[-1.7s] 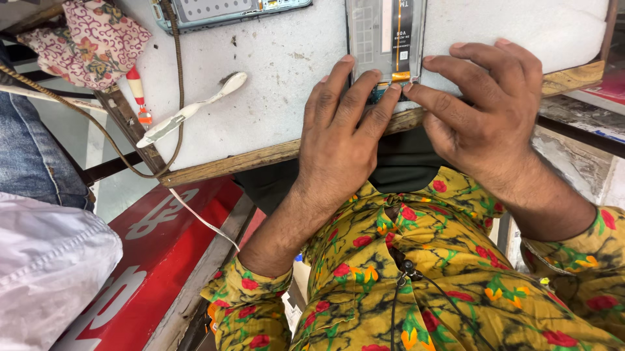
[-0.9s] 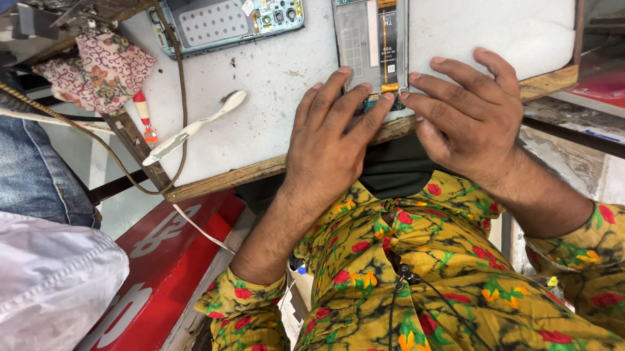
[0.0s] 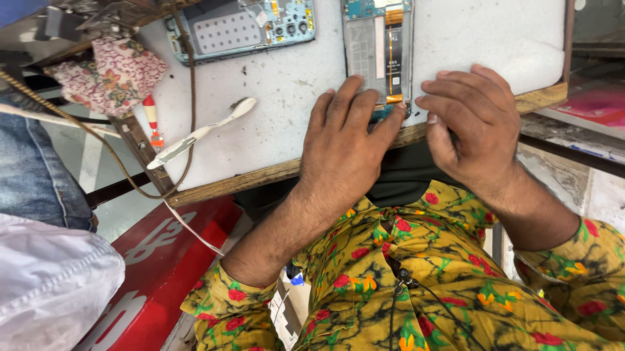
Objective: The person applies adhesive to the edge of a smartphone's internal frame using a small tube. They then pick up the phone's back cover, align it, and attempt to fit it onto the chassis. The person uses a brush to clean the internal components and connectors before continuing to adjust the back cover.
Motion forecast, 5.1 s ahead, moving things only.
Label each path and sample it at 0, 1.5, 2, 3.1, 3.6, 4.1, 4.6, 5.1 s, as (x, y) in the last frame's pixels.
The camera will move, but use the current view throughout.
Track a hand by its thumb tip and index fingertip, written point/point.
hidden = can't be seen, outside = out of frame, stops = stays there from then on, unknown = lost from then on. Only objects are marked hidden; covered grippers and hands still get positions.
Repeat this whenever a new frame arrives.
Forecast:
left hand: (377, 133)/(399, 107) (381, 126)/(392, 95) (385, 137)/(394, 114) (382, 142)/(400, 114) (385, 142)/(405, 116) (390, 144)/(402, 104) (392, 145)/(404, 113) (389, 145)/(401, 116)
right hand: (439, 112)/(426, 102) (445, 103)/(433, 89) (434, 114)/(414, 97) stops

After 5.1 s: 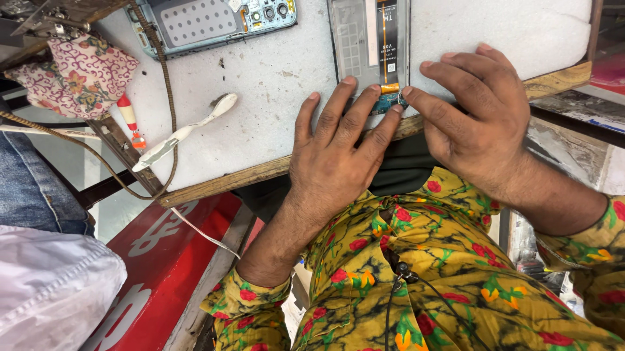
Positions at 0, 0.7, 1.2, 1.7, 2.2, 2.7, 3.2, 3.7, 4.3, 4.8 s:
red and white screwdriver: (129, 117) (129, 117) (127, 111) (119, 130) (331, 112) (350, 104) (355, 107) (358, 110) stops
left hand: (384, 140)/(395, 109) (301, 120)/(294, 96) (140, 129)/(122, 112) (115, 147)/(103, 130) (353, 122)/(339, 109) (371, 107)/(347, 88) (375, 108)/(352, 91) stops
right hand: (429, 108)/(410, 91) (429, 104)/(412, 92) (413, 107)/(409, 94) (405, 111)/(412, 94) (410, 110)/(412, 93) (409, 108)/(413, 95) (407, 107)/(414, 95) (411, 106)/(413, 93) (413, 102)/(412, 92) (420, 105)/(412, 96)

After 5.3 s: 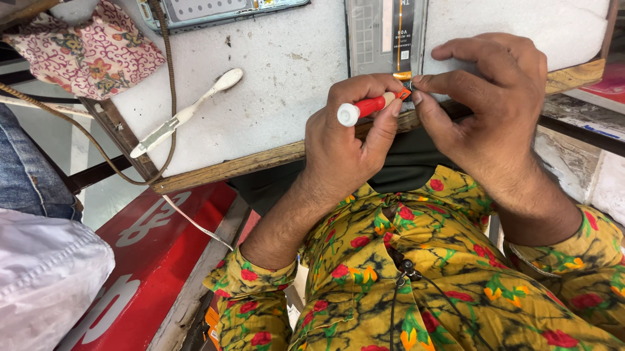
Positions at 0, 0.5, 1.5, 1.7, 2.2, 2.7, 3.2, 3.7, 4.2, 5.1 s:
right hand: (433, 102)/(426, 94) (437, 101)/(427, 92) (441, 100)/(429, 91) (442, 100)/(430, 91) (450, 102)/(431, 90) stops

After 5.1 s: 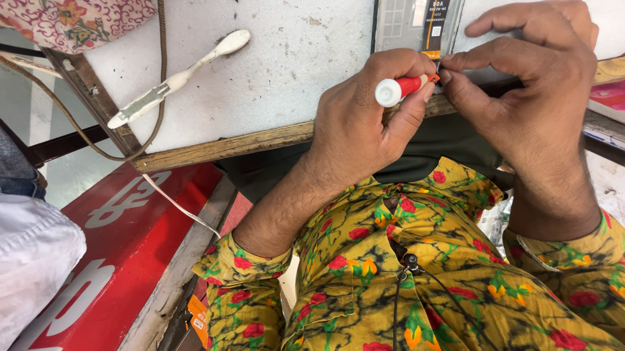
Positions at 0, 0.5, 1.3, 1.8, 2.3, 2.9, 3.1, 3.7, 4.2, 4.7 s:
red and white screwdriver: (411, 86) (408, 85) (392, 92) (388, 86) (392, 84) (397, 82) (399, 81) (396, 83) (395, 89) (398, 84)
left hand: (430, 90)/(412, 68) (427, 90)/(411, 68) (420, 90)/(393, 82) (418, 78)/(389, 75) (421, 79)/(393, 72) (425, 81)/(400, 70) (428, 81)/(404, 70) (427, 83)/(400, 73) (423, 85)/(398, 78) (427, 80)/(402, 73)
right hand: (473, 90)/(463, 74) (462, 79)/(463, 63) (467, 78)/(465, 56) (469, 80)/(465, 69) (465, 79)/(466, 60) (461, 81)/(467, 66) (461, 75)/(463, 64) (444, 83)/(463, 63) (450, 81)/(463, 61) (446, 74)/(458, 58)

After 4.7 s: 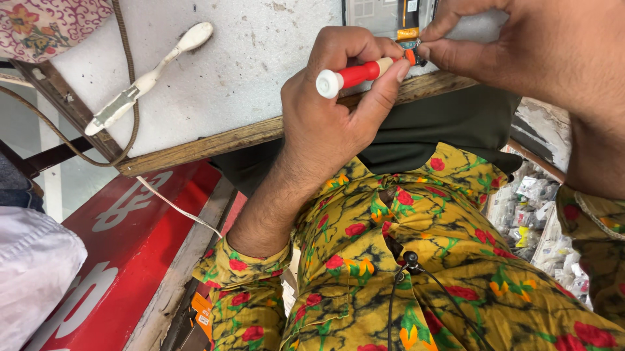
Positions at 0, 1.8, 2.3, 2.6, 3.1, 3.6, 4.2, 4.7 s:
left hand: (401, 64)/(370, 59) (401, 62)/(371, 57) (395, 62)/(365, 54) (393, 63)/(366, 58) (391, 58)/(363, 54) (395, 58)/(366, 52) (400, 58)/(372, 49) (405, 59)/(379, 49)
right hand: (428, 52)/(440, 33) (425, 49)/(432, 30) (429, 48)/(427, 28) (433, 50)/(437, 30) (446, 72)/(443, 58) (444, 80)/(436, 67) (445, 82)/(437, 63) (438, 78)/(436, 68)

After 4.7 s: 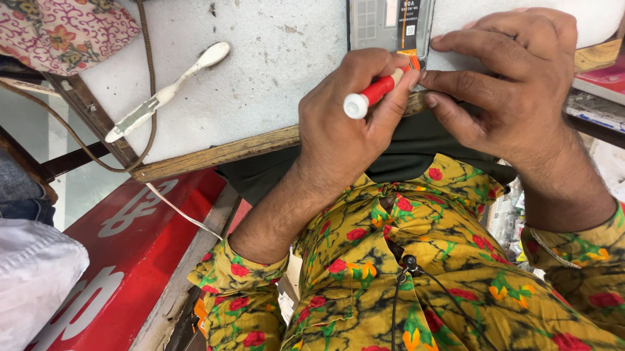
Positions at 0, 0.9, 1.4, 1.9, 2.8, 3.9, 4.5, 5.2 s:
red and white screwdriver: (384, 87) (392, 107) (130, 92) (119, 85) (129, 87) stops
light blue phone back frame: hidden outside outside outside outside outside outside (294, 33)
left hand: (410, 78)/(386, 69) (412, 100)/(408, 77) (160, 109)/(121, 89) (149, 107)/(117, 85) (303, 99)/(288, 66) (326, 77)/(319, 24) (253, 27)/(253, 14) (239, 47)/(231, 24)
right hand: (439, 96)/(437, 86) (441, 102)/(444, 88) outside outside (543, 344)/(494, 315) outside (495, 61)/(499, 43) outside/(564, 1)

